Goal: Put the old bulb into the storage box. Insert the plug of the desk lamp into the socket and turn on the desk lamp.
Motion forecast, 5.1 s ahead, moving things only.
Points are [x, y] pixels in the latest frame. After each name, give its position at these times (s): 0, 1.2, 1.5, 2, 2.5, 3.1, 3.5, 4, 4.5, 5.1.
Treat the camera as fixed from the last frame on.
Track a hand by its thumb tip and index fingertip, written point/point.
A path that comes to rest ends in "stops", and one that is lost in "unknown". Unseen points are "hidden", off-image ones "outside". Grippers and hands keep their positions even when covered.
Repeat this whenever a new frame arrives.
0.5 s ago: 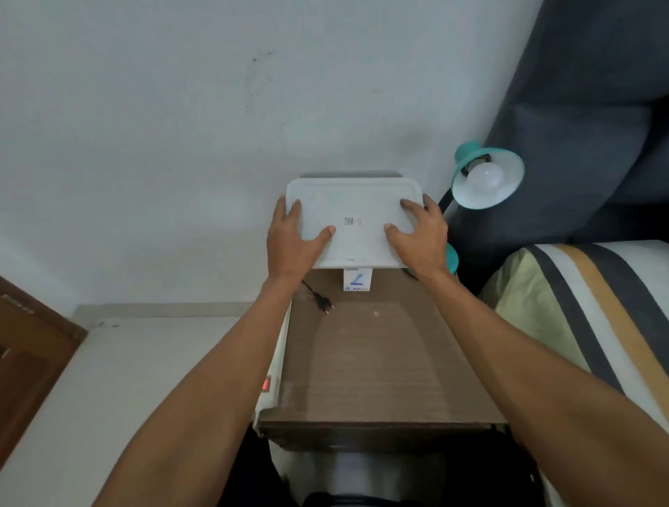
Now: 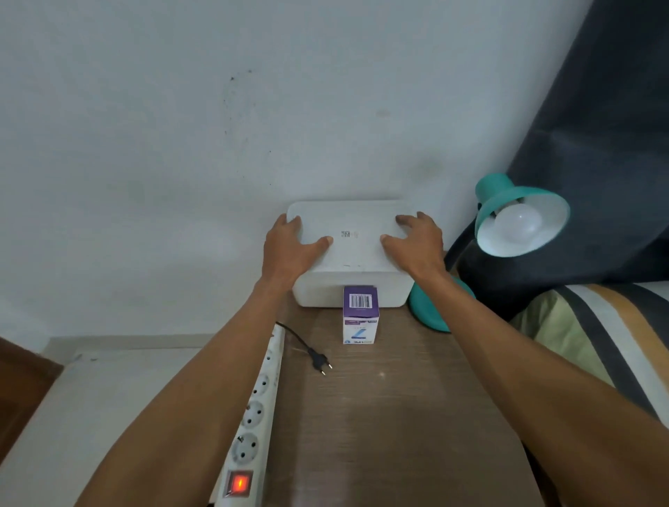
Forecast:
black lamp plug with cord: [320, 362] [320, 362] [316, 353] [303, 340] [263, 355] [267, 358] [261, 359] stops
left hand: [330, 237]/[300, 222] [285, 376]/[255, 345] [275, 411]/[252, 368] [275, 412]/[252, 368] [276, 411]/[250, 366] [277, 413]/[252, 368] [274, 418]/[245, 372] [370, 423]/[374, 379] [451, 343]/[438, 310] [441, 337]/[432, 311]
right hand: [386, 234]/[401, 214] [298, 332]/[299, 320] [305, 365]/[310, 359] [294, 350]/[295, 344] [256, 357]/[255, 356] [258, 364]/[259, 361] [270, 381]/[276, 361] [416, 398]/[431, 371] [447, 343]/[451, 319] [448, 345]/[450, 318]

